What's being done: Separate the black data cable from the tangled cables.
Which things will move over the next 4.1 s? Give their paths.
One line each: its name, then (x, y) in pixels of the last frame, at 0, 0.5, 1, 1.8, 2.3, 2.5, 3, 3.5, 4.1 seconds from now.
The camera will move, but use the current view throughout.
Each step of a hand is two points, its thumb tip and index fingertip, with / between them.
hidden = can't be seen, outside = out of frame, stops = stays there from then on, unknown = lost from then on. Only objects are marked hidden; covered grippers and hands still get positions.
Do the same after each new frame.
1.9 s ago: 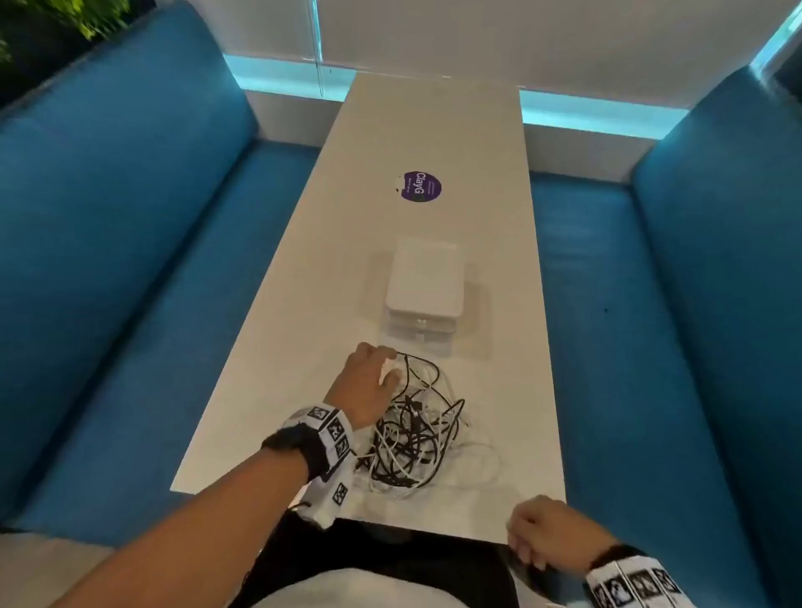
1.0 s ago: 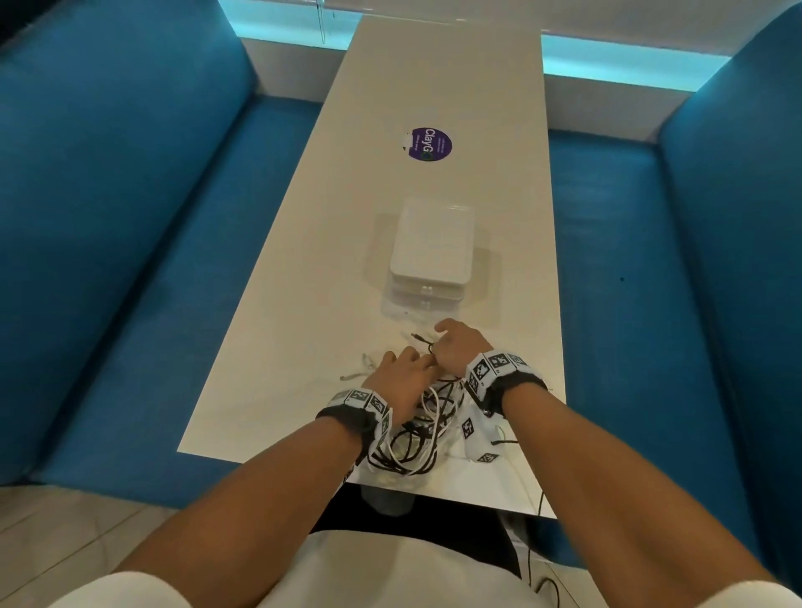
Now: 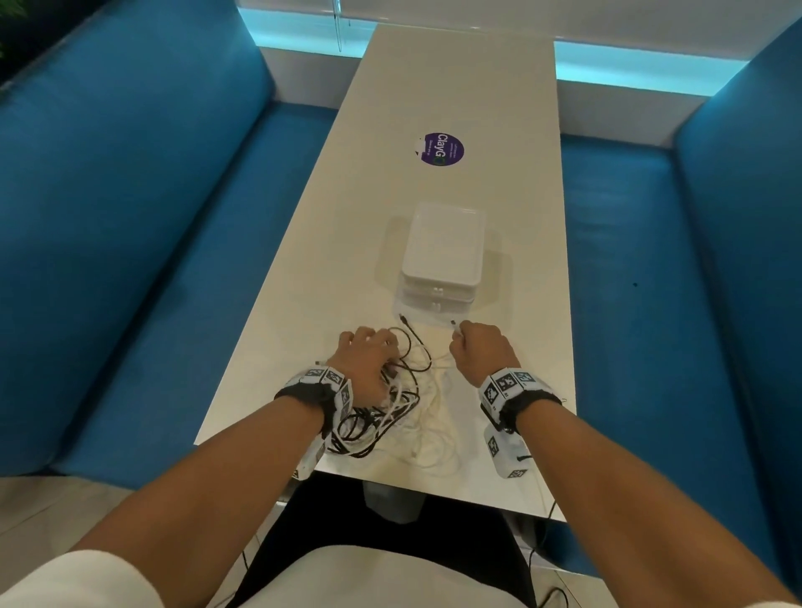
tangled bunch of black and white cables: (380, 407) (376, 412) (352, 386) (349, 384) (342, 393) (341, 392) (358, 401) (341, 386) (351, 383)
black data cable: (425, 355) (439, 373) (455, 392) (433, 395) (437, 402) (437, 402) (438, 405) (443, 384) (447, 398)
white data cable: (440, 366) (441, 375) (450, 360) (441, 356) (451, 360) (434, 367) (473, 365) (459, 349) (463, 352)
left hand: (381, 385)/(396, 363) (418, 350)/(414, 343) (439, 366)/(432, 363) (425, 358)/(425, 360) (419, 364)/(414, 374) (415, 367)/(420, 373) (399, 362)/(393, 370) (449, 387)/(435, 379) (434, 365)/(450, 361)
right hand: (459, 338)/(465, 348) (448, 336)/(457, 353) (468, 338)/(455, 339) (444, 359)/(445, 364) (477, 359)/(482, 358) (439, 370)/(439, 347) (508, 370)/(503, 363) (466, 345)/(471, 356) (466, 358)/(457, 352)

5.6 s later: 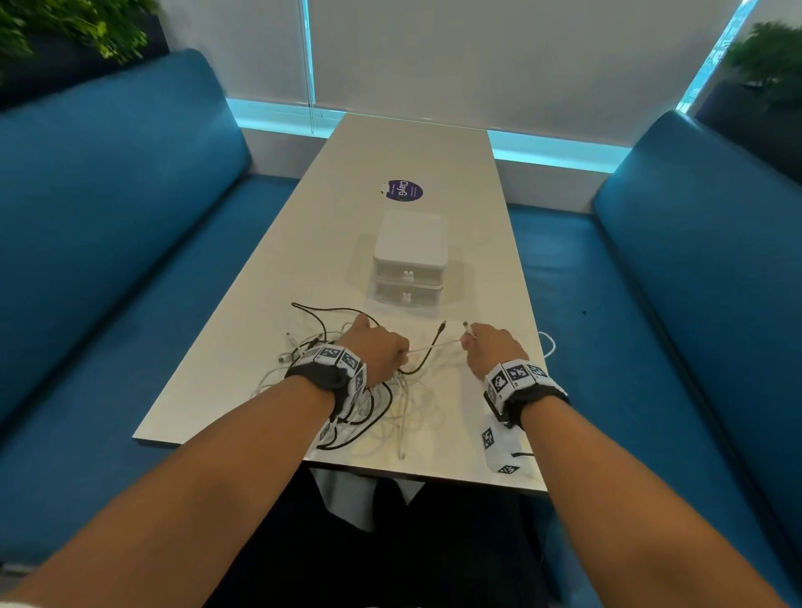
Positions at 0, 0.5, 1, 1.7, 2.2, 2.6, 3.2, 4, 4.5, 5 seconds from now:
tangled bunch of black and white cables: (328, 370) (325, 361) (326, 360) (324, 355) (326, 351) (328, 356) (321, 348) (317, 350) (317, 352) (309, 355)
black data cable: (426, 356) (430, 325) (420, 352) (423, 362) (420, 374) (428, 366) (434, 349) (432, 335) (433, 344) (442, 370)
white data cable: (461, 341) (431, 338) (527, 342) (536, 341) (547, 321) (548, 328) (563, 353) (564, 336) stops
left hand: (401, 349)/(395, 358) (393, 346)/(405, 348) (386, 345)/(391, 356) (402, 346)/(390, 355) (405, 341)/(397, 343) (405, 355)/(391, 337) (422, 360)/(414, 351) (411, 353)/(409, 361) (417, 354)/(412, 360) (399, 350)/(397, 352)
right hand: (471, 338)/(468, 345) (421, 341)/(420, 354) (474, 326)/(473, 333) (450, 331)/(449, 341) (423, 336)/(426, 339) (455, 332)/(457, 339) (465, 349)/(468, 321) (445, 329)/(438, 344) (433, 317)/(435, 341) (468, 335)/(460, 345)

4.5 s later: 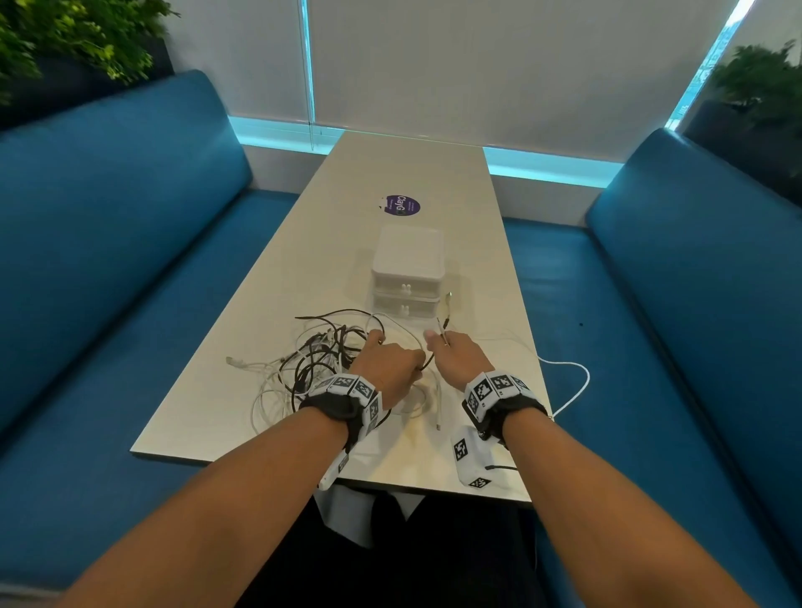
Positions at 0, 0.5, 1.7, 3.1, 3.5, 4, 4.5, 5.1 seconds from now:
black data cable: (431, 356) (440, 382) (420, 360) (442, 352) (461, 366) (465, 359) (499, 367) (476, 353)
left hand: (415, 366)/(410, 371) (397, 362)/(396, 364) (392, 361)/(391, 361) (386, 366)/(390, 365) (397, 374)/(401, 374) (392, 375)/(392, 371) (392, 370)/(400, 370) (387, 373)/(389, 371)
right hand: (431, 329)/(433, 353) (466, 346)/(458, 356) (447, 359)/(443, 360) (458, 349)/(459, 353) (443, 346)/(439, 355) (453, 362)/(448, 374) (443, 352)/(432, 340) (496, 354)/(493, 364)

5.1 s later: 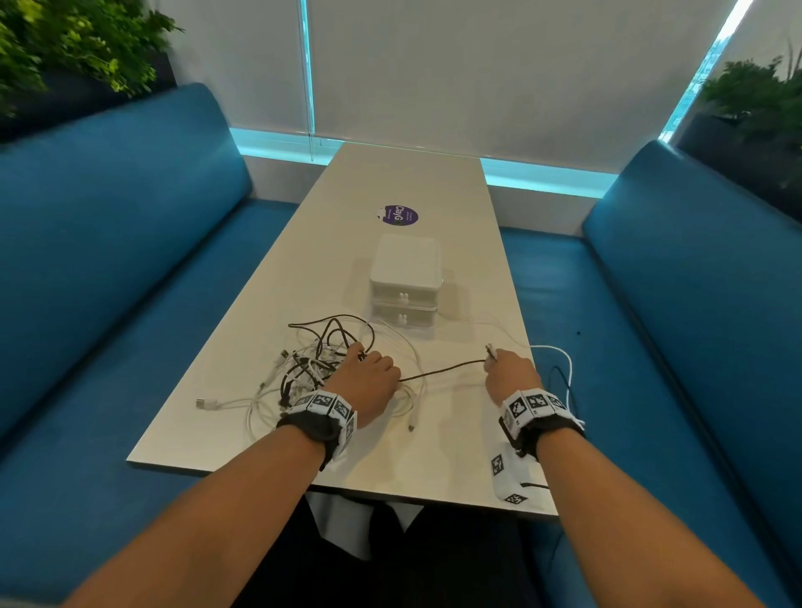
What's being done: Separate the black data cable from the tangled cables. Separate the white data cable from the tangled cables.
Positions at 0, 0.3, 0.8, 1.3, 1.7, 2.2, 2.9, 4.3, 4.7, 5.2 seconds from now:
black data cable: (474, 362) (489, 354) (500, 356) (507, 356) (534, 366) (520, 357) (540, 374) (519, 382) stops
left hand: (385, 383)/(386, 380) (385, 381)/(394, 379) (397, 369)/(388, 370) (389, 375)/(399, 366) (394, 372)/(392, 367) (394, 380)/(396, 374) (392, 381)/(385, 377) (398, 387)/(419, 384) (395, 381)/(414, 377) (399, 383)/(416, 369)
right hand: (493, 363)/(490, 373) (455, 357)/(452, 349) (455, 362)/(450, 369) (413, 370)/(414, 372) (456, 354)/(457, 364) (411, 372)/(419, 381) (471, 360)/(474, 372) (435, 380)/(441, 388) (442, 376)/(441, 387) (438, 383)/(434, 389)

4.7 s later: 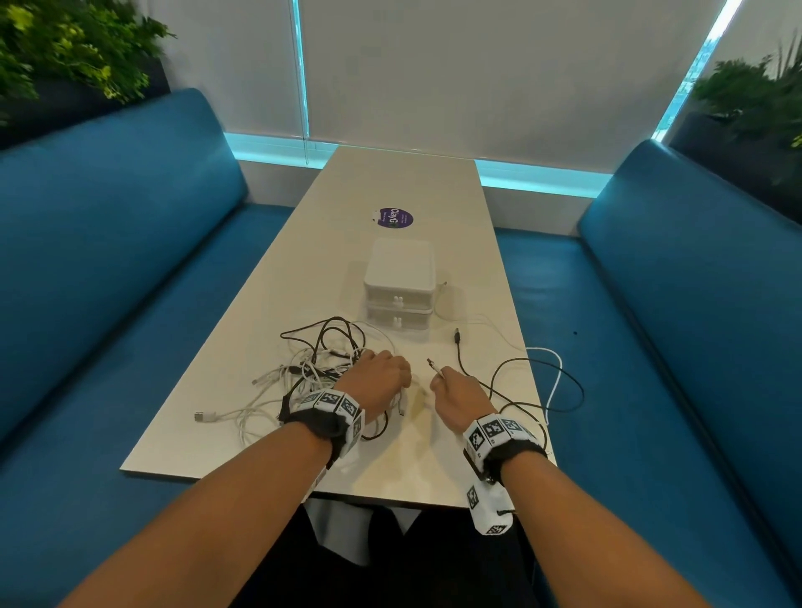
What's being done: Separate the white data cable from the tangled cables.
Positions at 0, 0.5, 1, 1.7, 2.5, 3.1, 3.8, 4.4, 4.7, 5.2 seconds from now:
white data cable: (402, 399) (403, 396) (418, 379) (413, 360) (407, 365) (427, 397) (424, 371) (418, 373) (412, 375) (434, 392)
left hand: (390, 385)/(410, 380) (394, 387)/(411, 372) (402, 366)/(406, 368) (404, 378)/(402, 385) (404, 392)/(403, 402) (402, 384)/(403, 392) (386, 373)/(389, 375) (388, 382)/(398, 382) (380, 379)/(393, 380) (395, 384)/(391, 383)
right hand: (437, 379)/(437, 390) (433, 386)/(429, 392) (442, 377)/(436, 388) (422, 364)/(418, 372) (403, 349)/(401, 372) (436, 364)/(434, 376) (451, 372)/(453, 373) (421, 369)/(424, 378) (416, 379)/(416, 391) (450, 369)/(453, 377)

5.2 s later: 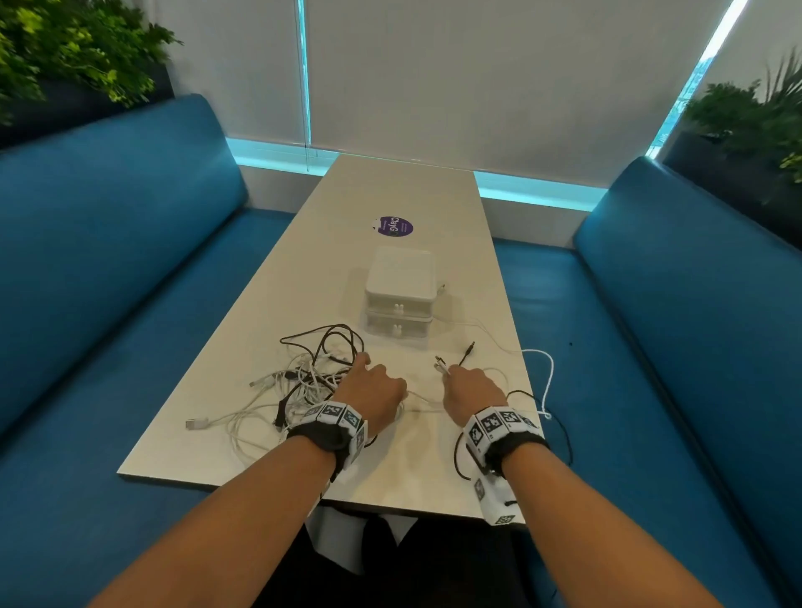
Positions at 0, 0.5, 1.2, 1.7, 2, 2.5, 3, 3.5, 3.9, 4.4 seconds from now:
white data cable: (434, 400) (425, 388) (416, 389) (432, 382) (468, 382) (434, 391) (489, 381) (510, 383) stops
right hand: (449, 377)/(453, 385) (427, 391)/(423, 399) (413, 386)/(414, 397) (445, 377)/(444, 384) (489, 384)/(483, 390) (415, 389)/(418, 401) (458, 376)/(458, 379) (424, 377)/(417, 372) (422, 385)/(419, 393) (441, 380)/(439, 384)

